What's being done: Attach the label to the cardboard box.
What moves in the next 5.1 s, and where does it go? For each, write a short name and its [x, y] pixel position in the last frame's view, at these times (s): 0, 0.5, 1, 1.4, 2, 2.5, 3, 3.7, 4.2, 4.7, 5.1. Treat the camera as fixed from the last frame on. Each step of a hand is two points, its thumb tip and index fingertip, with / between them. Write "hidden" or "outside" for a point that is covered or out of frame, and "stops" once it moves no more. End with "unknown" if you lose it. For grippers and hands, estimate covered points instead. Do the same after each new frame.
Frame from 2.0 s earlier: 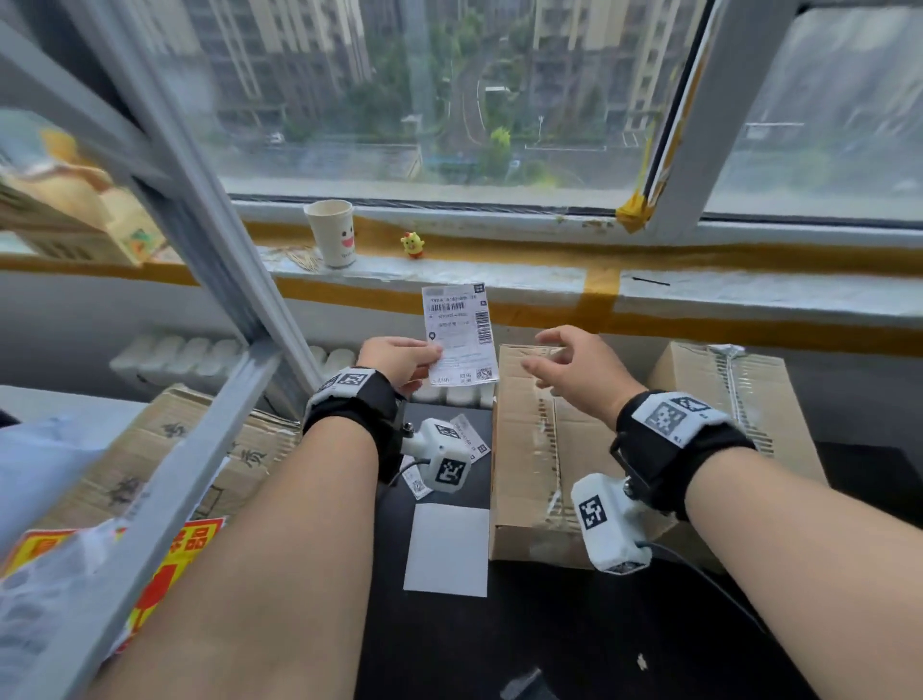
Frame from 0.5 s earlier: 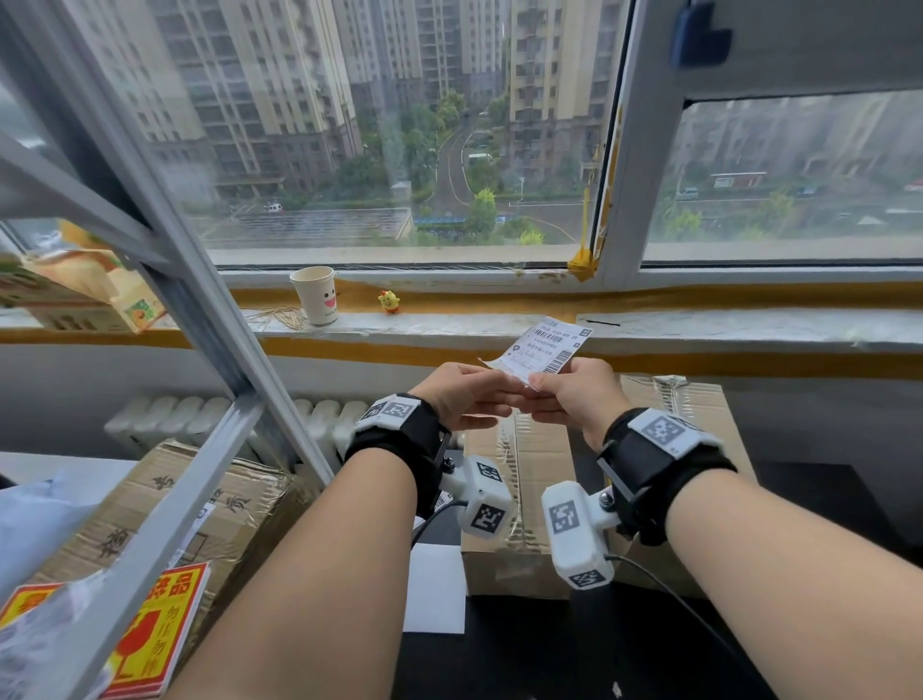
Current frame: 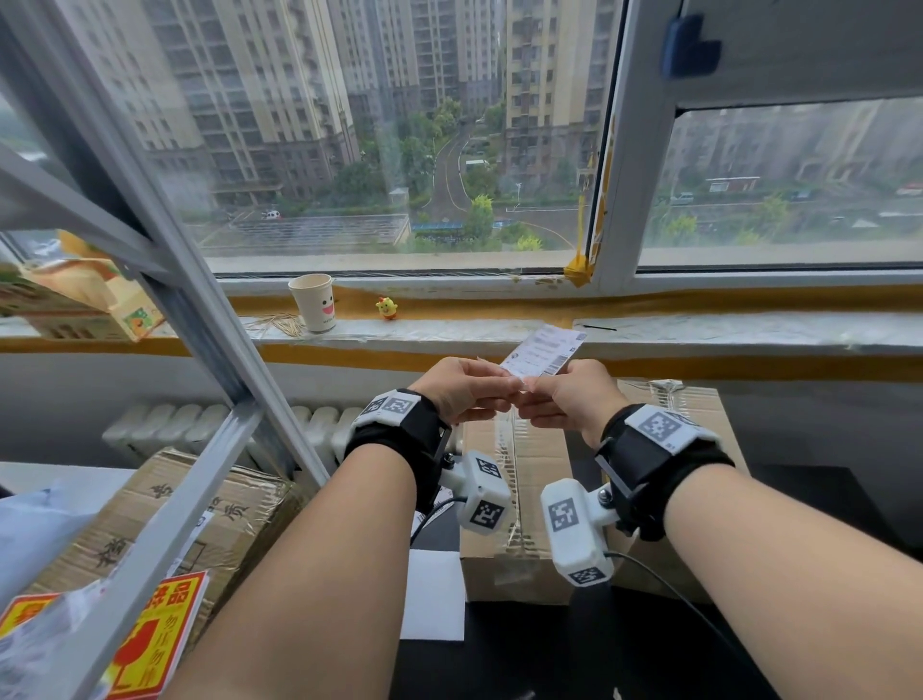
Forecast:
white printed shipping label: [542, 354] [502, 398] [509, 391] [515, 374] [474, 435] [502, 398] [537, 384] [502, 400] [511, 429] [519, 456] [515, 461]
white label backing sheet: hidden hidden hidden [487, 363] [476, 378] [468, 389] [401, 487] [441, 544] stops
left hand: [521, 384]/[517, 386] [517, 391]/[518, 394] [500, 391]/[501, 392] [464, 380]/[458, 375] [432, 435]/[432, 424] [457, 400]/[448, 397] [368, 490]/[357, 497] [463, 359]/[468, 403] [484, 426]/[480, 430] [488, 459]/[485, 460] [502, 468]/[480, 466]
right hand: [524, 382]/[526, 383] [508, 379]/[510, 381] [525, 371]/[524, 386] [549, 371]/[542, 369] [481, 378]/[489, 409] [510, 389]/[512, 391] [553, 375]/[551, 374] [508, 387]/[511, 385] [534, 406]/[542, 414] [543, 455]/[549, 446] [536, 459]/[541, 453]

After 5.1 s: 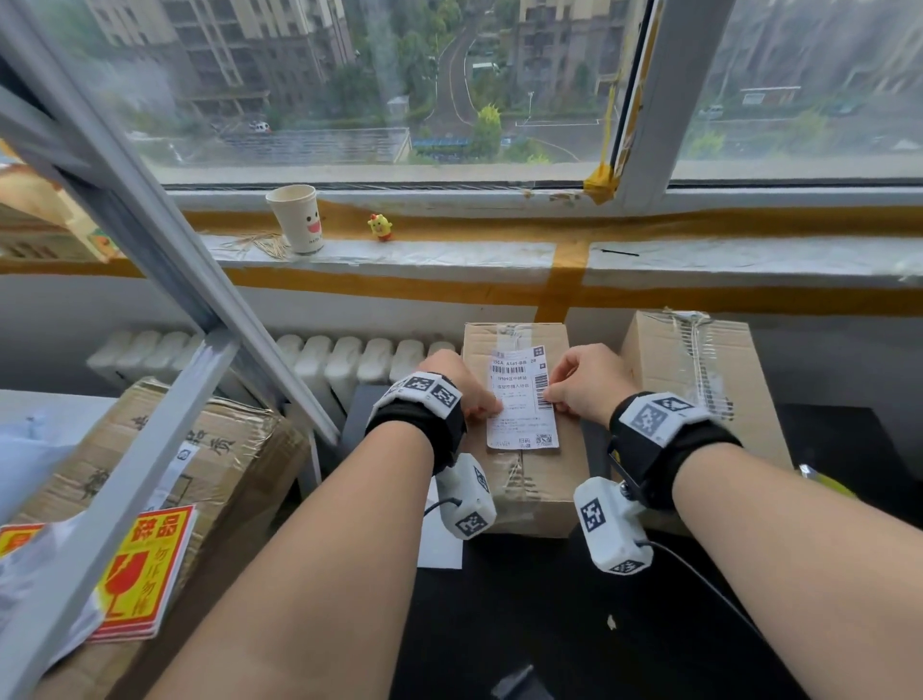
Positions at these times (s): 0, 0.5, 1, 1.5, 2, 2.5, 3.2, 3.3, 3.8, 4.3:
white printed shipping label: [420, 451] [420, 451] [420, 451] [420, 451] [434, 337] [432, 257] [780, 276] [800, 286] [861, 305] outside
left hand: [506, 406]/[481, 403] [510, 444]/[504, 356] [436, 363]/[445, 356] [420, 414]/[423, 403] [428, 413]/[421, 412] [388, 314]/[390, 319] [607, 244]/[609, 261] [615, 247]/[618, 263] [628, 263]/[629, 272] [652, 279]/[642, 282]
right hand: [542, 397]/[549, 390] [535, 453]/[530, 357] [541, 361]/[530, 364] [508, 349]/[500, 357] [508, 353]/[501, 358] [536, 352]/[526, 356] [662, 274]/[667, 285] [671, 275]/[675, 287] [688, 281]/[691, 289] [680, 292]/[688, 300]

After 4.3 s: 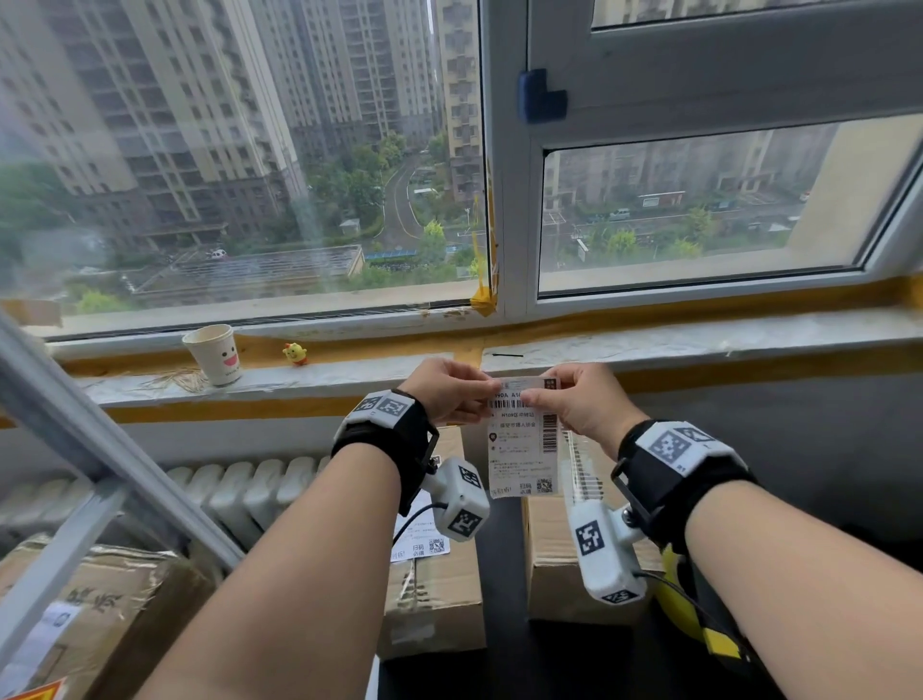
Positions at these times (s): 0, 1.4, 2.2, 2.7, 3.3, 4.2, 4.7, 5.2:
white printed shipping label: [522, 436] [533, 375] [454, 414] [390, 408] [380, 393] [430, 393] [486, 390] [577, 467]
white label backing sheet: hidden hidden [437, 406] [351, 420] [321, 426] [353, 554] [346, 556] [339, 559]
left hand: [500, 386]/[494, 389] [500, 423]/[497, 421] [414, 411]/[420, 413] [331, 399]/[339, 430] [301, 433]/[301, 436] [321, 496]/[310, 509] [479, 395]/[469, 389] [553, 468]/[548, 445]
right hand: [522, 395]/[533, 400] [580, 369]/[571, 378] [483, 389]/[478, 398] [411, 395]/[403, 399] [423, 382]/[416, 379] [461, 380]/[453, 374] [524, 406]/[516, 402] [601, 478]/[597, 468]

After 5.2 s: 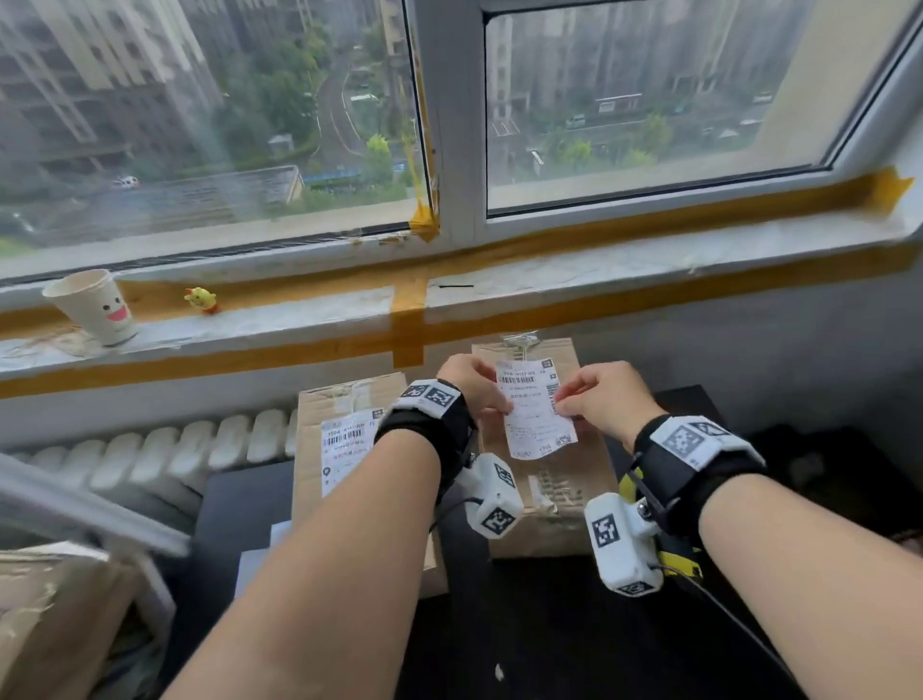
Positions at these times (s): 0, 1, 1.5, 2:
left hand: [510, 410]/[503, 386] [521, 402]/[511, 338] [522, 364]/[514, 362] [520, 405]/[489, 323]
right hand: [561, 417]/[556, 407] [540, 397]/[533, 351] [536, 407]/[528, 337] [540, 396]/[576, 332]

